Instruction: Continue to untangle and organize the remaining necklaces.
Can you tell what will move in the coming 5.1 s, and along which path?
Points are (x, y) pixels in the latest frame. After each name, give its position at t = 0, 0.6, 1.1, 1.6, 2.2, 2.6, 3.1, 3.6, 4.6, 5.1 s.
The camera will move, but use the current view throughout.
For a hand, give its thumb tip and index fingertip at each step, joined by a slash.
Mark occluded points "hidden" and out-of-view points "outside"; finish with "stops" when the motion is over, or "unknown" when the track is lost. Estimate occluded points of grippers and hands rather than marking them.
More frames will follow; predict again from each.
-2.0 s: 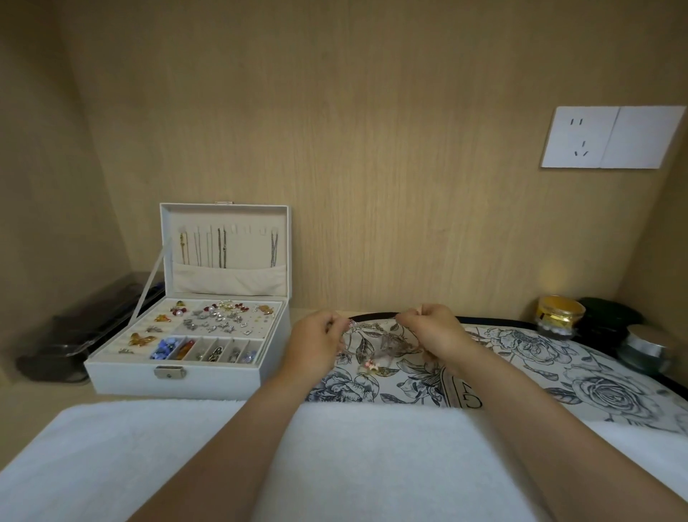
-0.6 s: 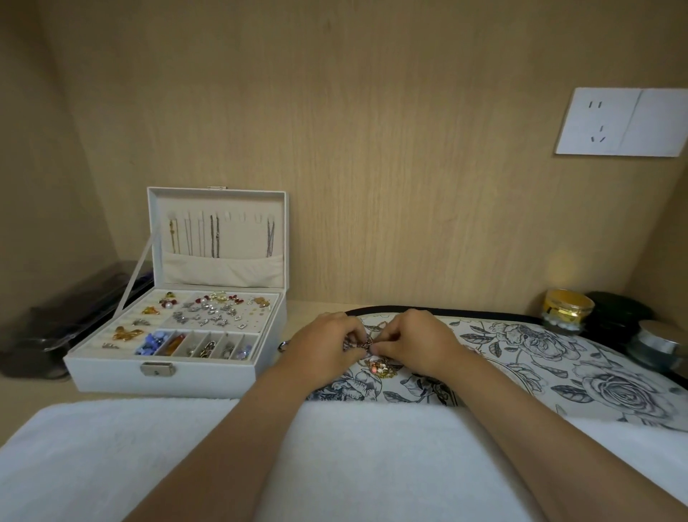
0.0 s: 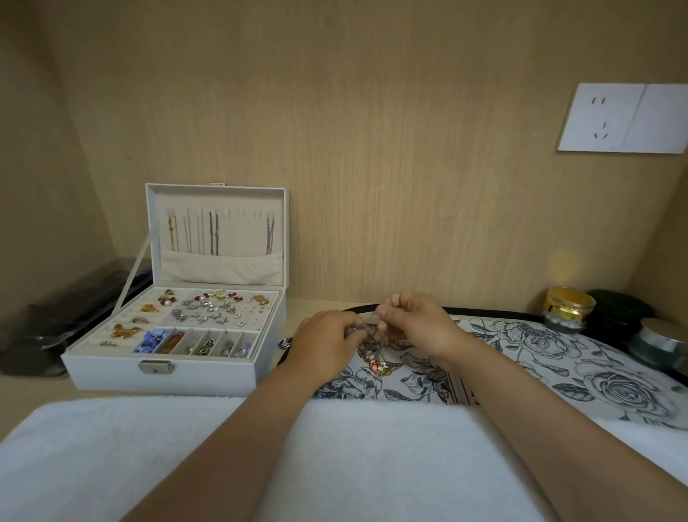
tangled bunch of chain necklaces with pendants: (375, 348) (370, 333) (370, 332) (371, 332) (374, 336) (369, 339) (368, 337) (363, 328) (364, 337) (359, 339)
left hand: (366, 328)/(370, 327) (339, 315)/(350, 313) (316, 330)/(340, 327) (334, 314)/(364, 306) (339, 320)/(356, 286) (375, 358)/(370, 325) (352, 337)/(348, 339) (342, 348)/(349, 340) (337, 348)/(350, 349) (348, 332)/(356, 328)
right hand: (378, 310)/(377, 319) (401, 280)/(395, 312) (391, 312)/(416, 299) (404, 331)/(424, 308) (403, 316)/(400, 292) (382, 351)/(383, 354) (380, 356)/(379, 354) (383, 339)/(370, 335) (379, 334)/(363, 327) (363, 333)/(362, 341)

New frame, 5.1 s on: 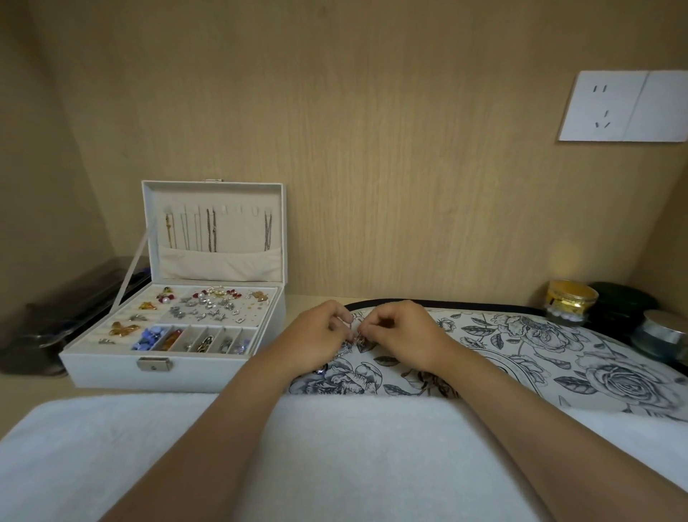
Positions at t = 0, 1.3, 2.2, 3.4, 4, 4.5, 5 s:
tangled bunch of chain necklaces with pendants: (358, 335) (368, 339) (391, 332) (356, 336) (360, 335) (365, 333) (363, 317)
left hand: (347, 328)/(355, 323) (363, 335)/(365, 336) (334, 301)/(342, 314) (347, 333)/(347, 331) (349, 314)/(361, 320) (362, 333)/(360, 328) (312, 284)/(316, 285)
right hand: (362, 328)/(362, 336) (374, 300)/(373, 314) (417, 292)/(426, 324) (355, 336)/(354, 327) (362, 324)/(363, 333) (373, 323)/(364, 327) (383, 322)/(382, 326)

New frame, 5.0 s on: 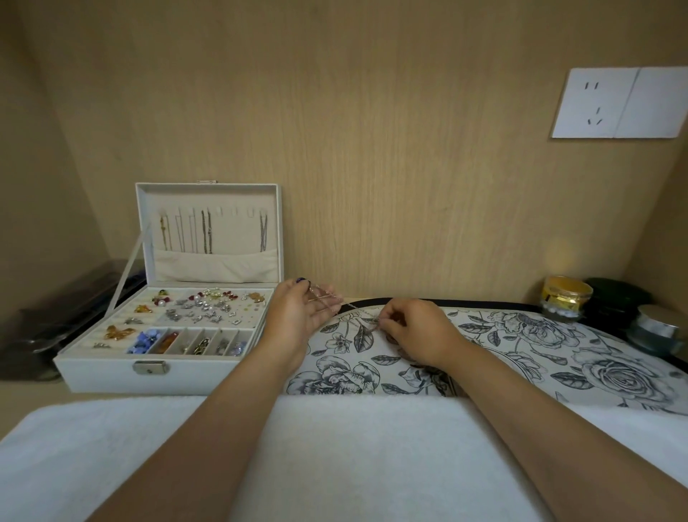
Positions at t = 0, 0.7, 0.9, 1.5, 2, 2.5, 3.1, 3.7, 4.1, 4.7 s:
tangled bunch of chain necklaces with pendants: (360, 316) (384, 335) (381, 334) (389, 327) (379, 323) (377, 322) (386, 320) (386, 327) (395, 329) (392, 330)
left hand: (309, 284)/(313, 285) (321, 315)/(322, 308) (324, 326)/(340, 310) (349, 307)/(352, 316) (337, 301)/(342, 312) (322, 295)/(334, 308) (323, 289)/(321, 303) (366, 311)/(379, 318) (346, 294)/(362, 301) (363, 304)/(366, 316)
right hand: (380, 321)/(380, 325) (404, 326)/(392, 326) (395, 328)/(376, 325) (390, 298)/(390, 311) (387, 309)/(383, 314) (390, 306)/(382, 310) (394, 299)/(394, 310) (387, 305)/(383, 305) (401, 316)/(396, 302) (401, 299)/(398, 289)

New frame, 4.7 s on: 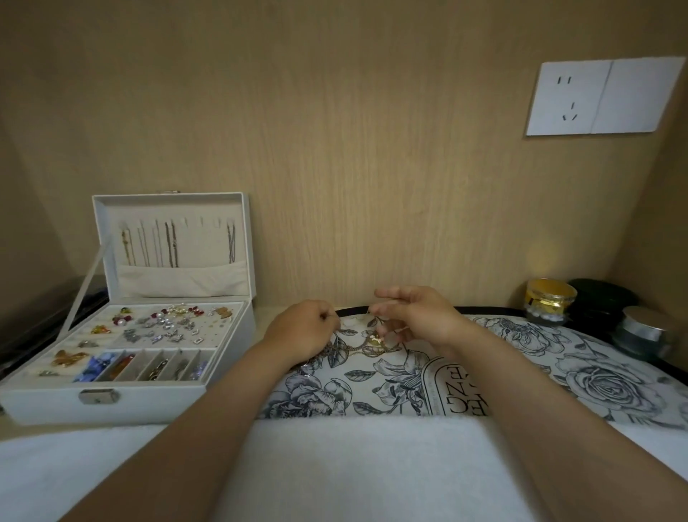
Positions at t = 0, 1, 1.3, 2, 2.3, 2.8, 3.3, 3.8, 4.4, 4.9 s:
tangled bunch of chain necklaces with pendants: (368, 342) (369, 334) (371, 334) (358, 330) (359, 330) (364, 329) (350, 322) (353, 319) (365, 316) (361, 319)
left hand: (338, 316)/(342, 327) (363, 337)/(349, 315) (340, 318)/(337, 321) (335, 291)/(328, 309) (352, 305)/(358, 309) (344, 310)/(350, 310) (317, 276)/(326, 284) (344, 267)/(351, 273) (349, 277)/(351, 294) (331, 265)/(329, 276)
right hand: (376, 309)/(374, 298) (400, 276)/(390, 297) (401, 277)/(396, 300) (366, 303)/(362, 309) (370, 301)/(365, 302) (384, 296)/(388, 308) (397, 311)/(401, 322) (352, 293)/(350, 302) (372, 295)/(390, 292) (365, 285)/(375, 289)

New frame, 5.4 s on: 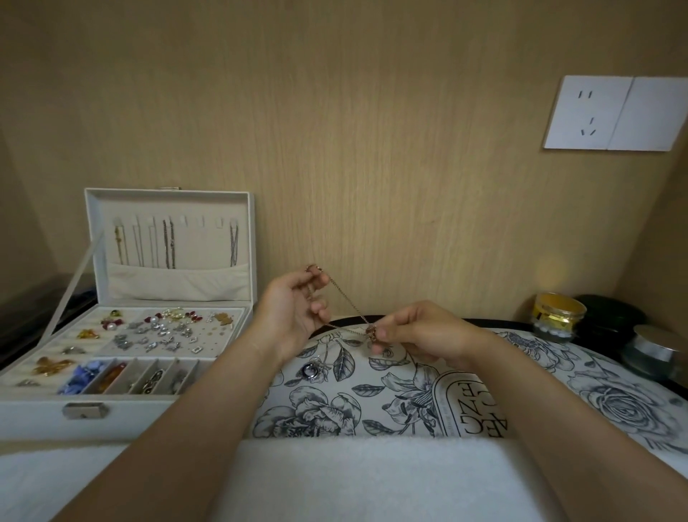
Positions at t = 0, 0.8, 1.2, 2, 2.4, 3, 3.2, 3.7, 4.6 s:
left hand: (314, 278)/(319, 273) (315, 304)/(325, 310) (327, 324)/(335, 312) (363, 322)/(367, 311) (362, 324)/(360, 315) (362, 321)/(363, 319) (363, 322)/(368, 318) (372, 315)/(375, 318) (364, 301)/(373, 315)
right hand: (373, 331)/(367, 337) (380, 332)/(370, 322) (382, 327)/(375, 321) (377, 330)/(372, 315) (369, 325)/(364, 315) (371, 323)/(373, 330) (373, 312)/(375, 326) (370, 301)/(371, 323) (370, 308)/(367, 329)

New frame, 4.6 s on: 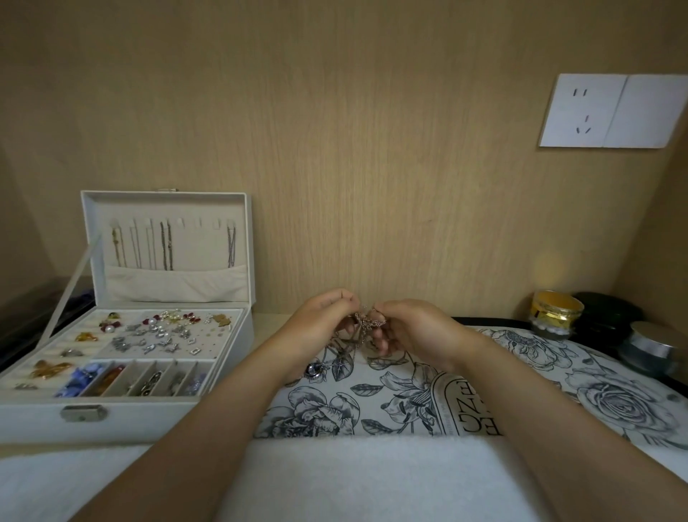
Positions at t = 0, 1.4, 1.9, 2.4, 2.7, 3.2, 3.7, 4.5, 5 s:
left hand: (362, 301)/(371, 314) (364, 324)/(363, 307) (365, 326)/(361, 309) (367, 325)/(362, 309) (367, 317)/(366, 309) (353, 306)/(358, 311) (360, 308)/(362, 309) (361, 314)/(367, 311) (371, 309)/(377, 321)
right hand: (368, 308)/(365, 329) (389, 313)/(376, 313) (371, 315)/(369, 315) (371, 310)/(369, 313) (367, 306)/(368, 316) (369, 312)/(372, 321) (366, 310)/(365, 313) (373, 314)/(370, 324) (372, 300)/(374, 324)

